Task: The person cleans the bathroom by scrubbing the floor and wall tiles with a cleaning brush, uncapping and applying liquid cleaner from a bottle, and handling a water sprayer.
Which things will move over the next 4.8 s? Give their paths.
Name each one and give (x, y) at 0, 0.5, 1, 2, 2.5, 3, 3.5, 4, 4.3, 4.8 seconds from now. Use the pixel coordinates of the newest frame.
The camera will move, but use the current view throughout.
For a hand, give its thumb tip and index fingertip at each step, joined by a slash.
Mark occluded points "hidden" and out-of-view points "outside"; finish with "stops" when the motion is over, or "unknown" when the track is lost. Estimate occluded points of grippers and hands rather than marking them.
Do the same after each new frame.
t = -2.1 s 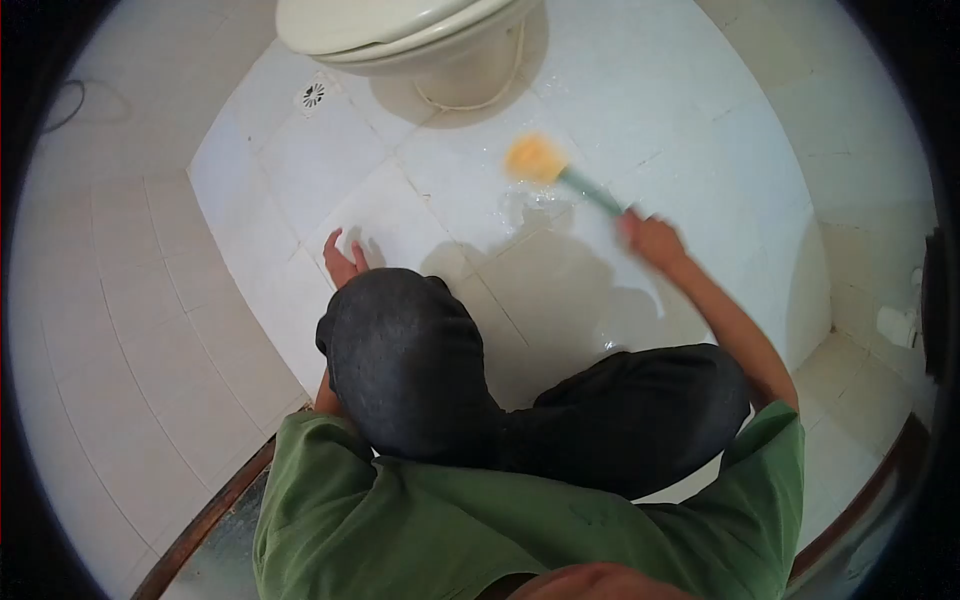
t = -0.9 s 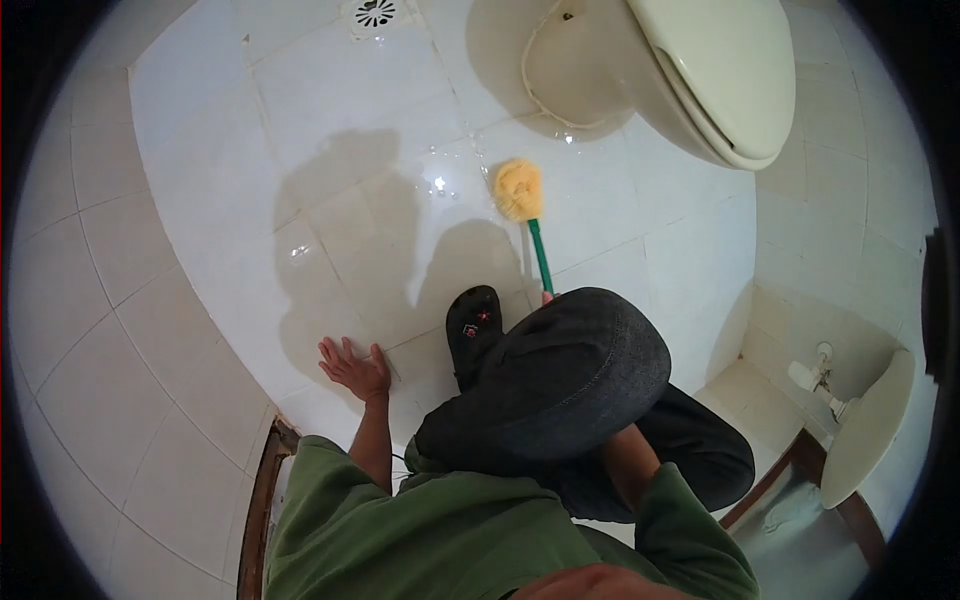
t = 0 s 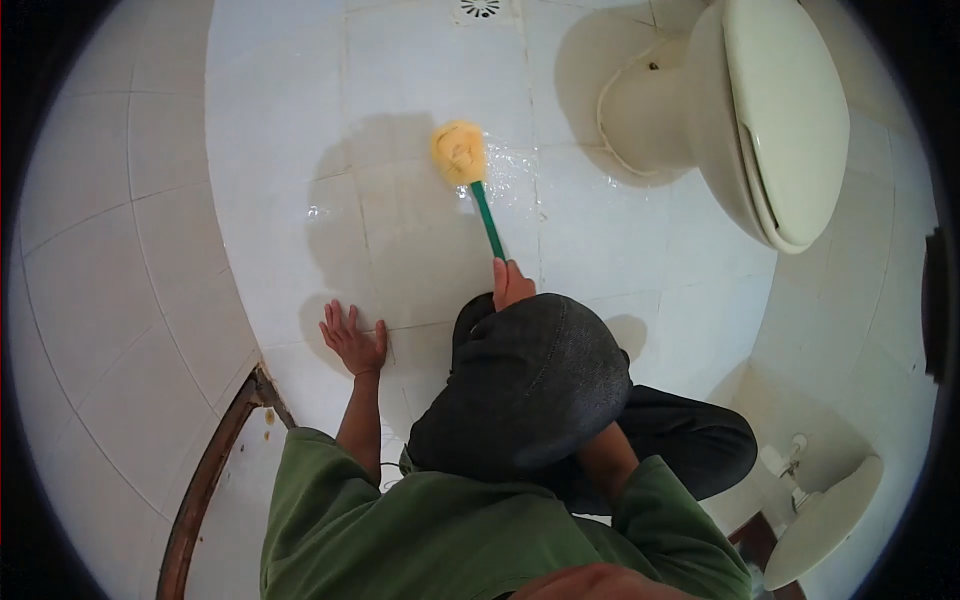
yellow scrub brush with green handle: (485, 210) (492, 155) (452, 140) (566, 249) (538, 211) (555, 130) (518, 68) (468, 31) (379, 177) (390, 145)
left hand: (379, 321)/(353, 305) (361, 325)/(351, 309) stops
right hand: (499, 265)/(507, 269) (527, 203)/(546, 203) (495, 184)/(516, 188) (610, 268)/(624, 260) (581, 243)/(599, 244) (567, 173)/(579, 192) (522, 106)/(520, 132) (480, 63)/(484, 97) (428, 188)/(447, 182) (446, 157)/(458, 152)

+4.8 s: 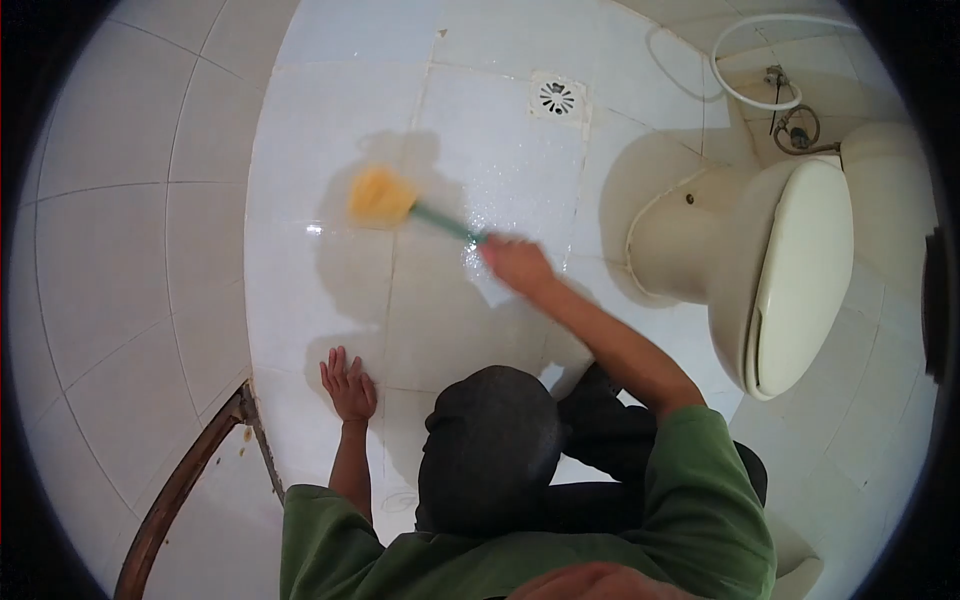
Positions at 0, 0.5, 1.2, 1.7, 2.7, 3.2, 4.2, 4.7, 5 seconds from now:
yellow scrub brush with green handle: (438, 219) (593, 126) (402, 252) (436, 257) (555, 148) (451, 238) (669, 165) (645, 195) (654, 192)
right hand: (487, 248)/(499, 246) (586, 169)/(598, 144) (465, 288)/(433, 262) (504, 292)/(473, 263) (561, 195)/(565, 169) (506, 289)/(481, 253) (644, 185)/(664, 179) (625, 213)/(642, 204) (628, 206)/(644, 197)

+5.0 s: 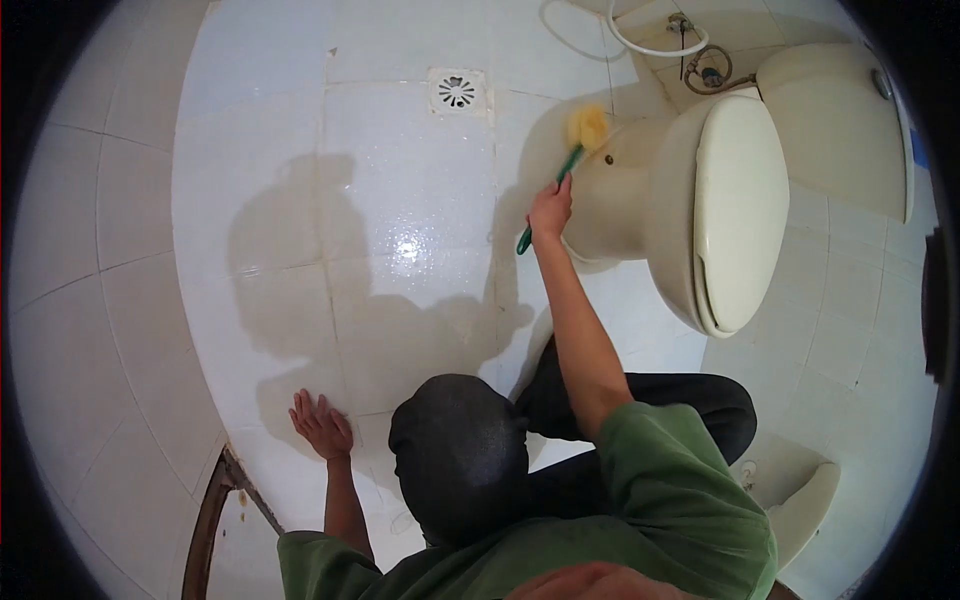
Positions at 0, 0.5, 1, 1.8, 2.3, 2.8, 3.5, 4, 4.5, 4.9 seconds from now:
yellow scrub brush with green handle: (570, 162) (587, 135) (426, 204) (490, 158) (563, 143) (520, 111) (467, 34) (362, 130) (356, 263) (342, 289)
right hand: (546, 182)/(561, 169) (566, 157)/(581, 148) (475, 254)/(456, 221) (505, 214)/(507, 179) (541, 171)/(557, 154) (525, 154)/(531, 129) (473, 66)/(476, 48) (405, 180)/(390, 147) (428, 299)/(387, 272) (404, 323)/(374, 297)

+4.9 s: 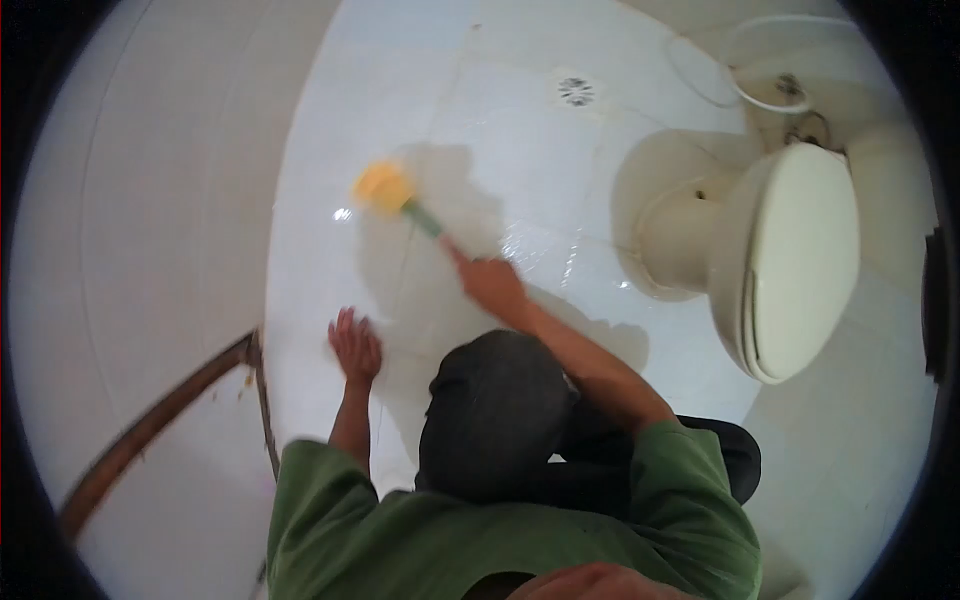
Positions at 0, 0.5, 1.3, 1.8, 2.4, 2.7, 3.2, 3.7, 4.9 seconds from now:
yellow scrub brush with green handle: (425, 220) (422, 245) (502, 223) (594, 185) (610, 130) (599, 135) (916, 314) hidden hidden
left hand: (370, 334)/(363, 320) (407, 425)/(376, 426) (405, 423)/(375, 424) (464, 313)/(438, 285) (562, 201)/(556, 202) (580, 146)/(580, 153) (924, 365)/(902, 297) unknown
right hand: (469, 271)/(451, 237) (457, 290)/(463, 288) (543, 265)/(529, 241) (610, 241)/(607, 207) (601, 176)/(615, 151) (630, 217)/(643, 175) unknown

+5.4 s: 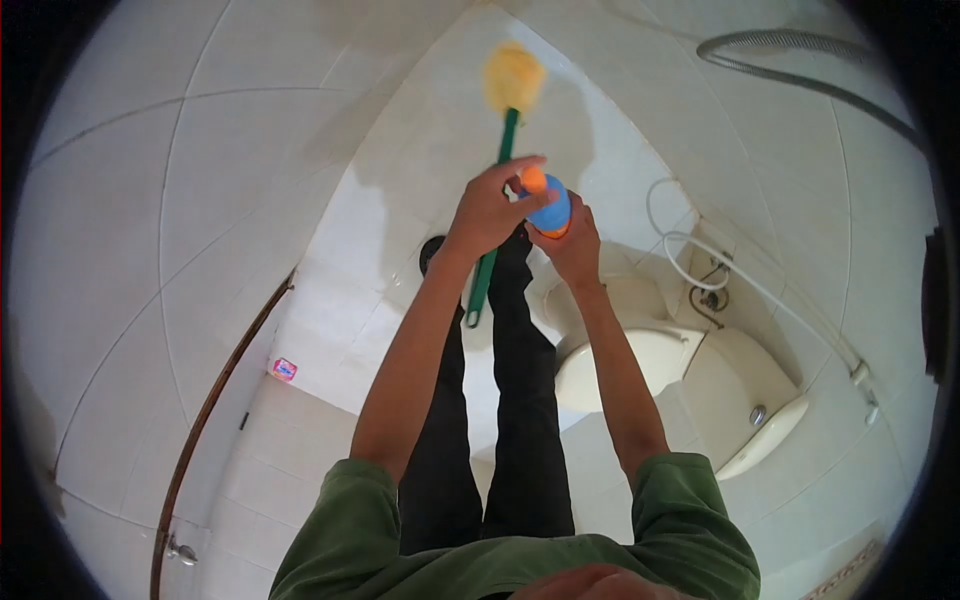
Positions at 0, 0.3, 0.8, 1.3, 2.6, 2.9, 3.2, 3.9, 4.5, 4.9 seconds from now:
yellow scrub brush with green handle: (506, 145) (494, 117) (456, 207) (443, 252) (439, 270) (443, 269) (444, 269) (446, 272) (434, 278) (422, 252)
blue cleaner bottle with orange label: (550, 213) (559, 189) (563, 90) (548, 61) (513, 113) (580, 128) (603, 141) (469, 155) (449, 180) (510, 234)
orange bottle cap: (533, 180) (511, 130) (466, 214) (452, 261) (447, 278) (452, 277) (454, 277) (455, 282) (442, 291) (449, 282)
left hand: (550, 195)/(532, 173) (531, 135)/(513, 142) (478, 213)/(469, 223) (462, 257)/(455, 267) (457, 275)/(450, 283) (461, 274)/(453, 283) (464, 277)/(454, 282) (466, 279)/(457, 285) (454, 288)/(446, 285) (458, 285)/(445, 267)
right hand: (532, 228)/(563, 193) (548, 200)/(573, 169) (537, 84)/(564, 71) (518, 62)/(542, 42) (487, 118)/(511, 95) (557, 123)/(582, 112) (582, 133)/(606, 127) (463, 170)/(474, 143) (441, 198)/(453, 166) (496, 250)/(520, 215)

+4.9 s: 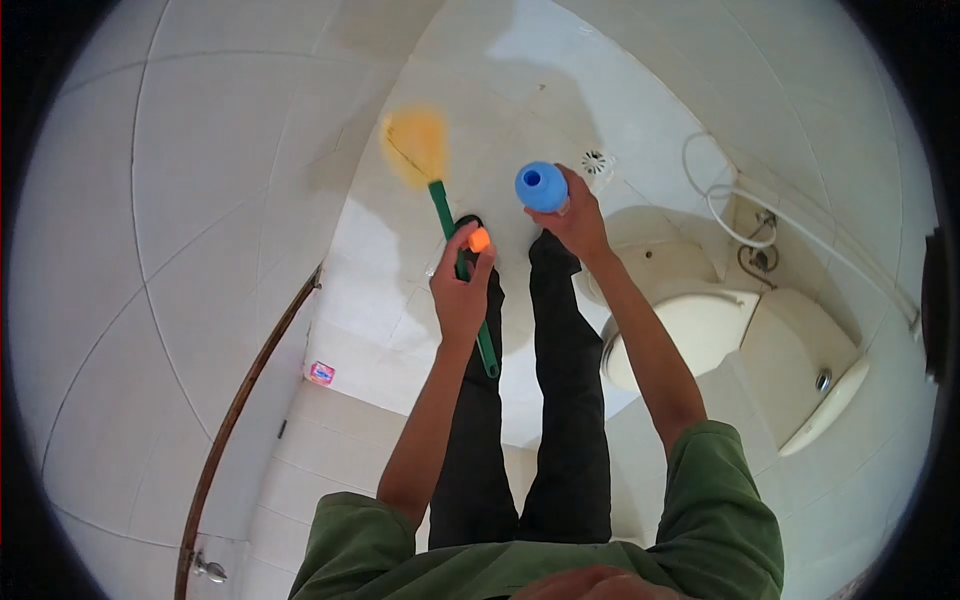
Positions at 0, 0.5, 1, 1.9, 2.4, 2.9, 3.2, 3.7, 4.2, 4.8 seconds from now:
yellow scrub brush with green handle: (446, 216) (678, 273) (824, 395) (842, 435) (736, 373) (617, 315) (481, 239) (450, 136) (422, 170) (409, 205)
blue cleaner bottle with orange label: (545, 192) (657, 319) (761, 424) (809, 477) (840, 457) stops
orange bottle cap: (478, 240) (731, 377) (800, 438) (841, 511) (858, 507) (851, 508) (851, 508) hidden hidden hidden
left hand: (491, 250)/(474, 231) (679, 358)/(684, 327) (786, 444)/(807, 425) (820, 466)/(830, 441) (728, 402)/(722, 378) (619, 336)/(610, 330) (480, 283)/(478, 280) (533, 287)/(532, 280) (544, 289)/(538, 283) (546, 295)/(542, 293)
right hand: (531, 209)/(554, 167) (657, 343)/(690, 303) (751, 446)/(779, 417) (807, 488)/(818, 474) (849, 455)/(850, 462) (622, 397)/(619, 373) (521, 275)/(519, 256) (483, 161)/(475, 144) (455, 198)/(446, 181) (448, 221)/(434, 209)

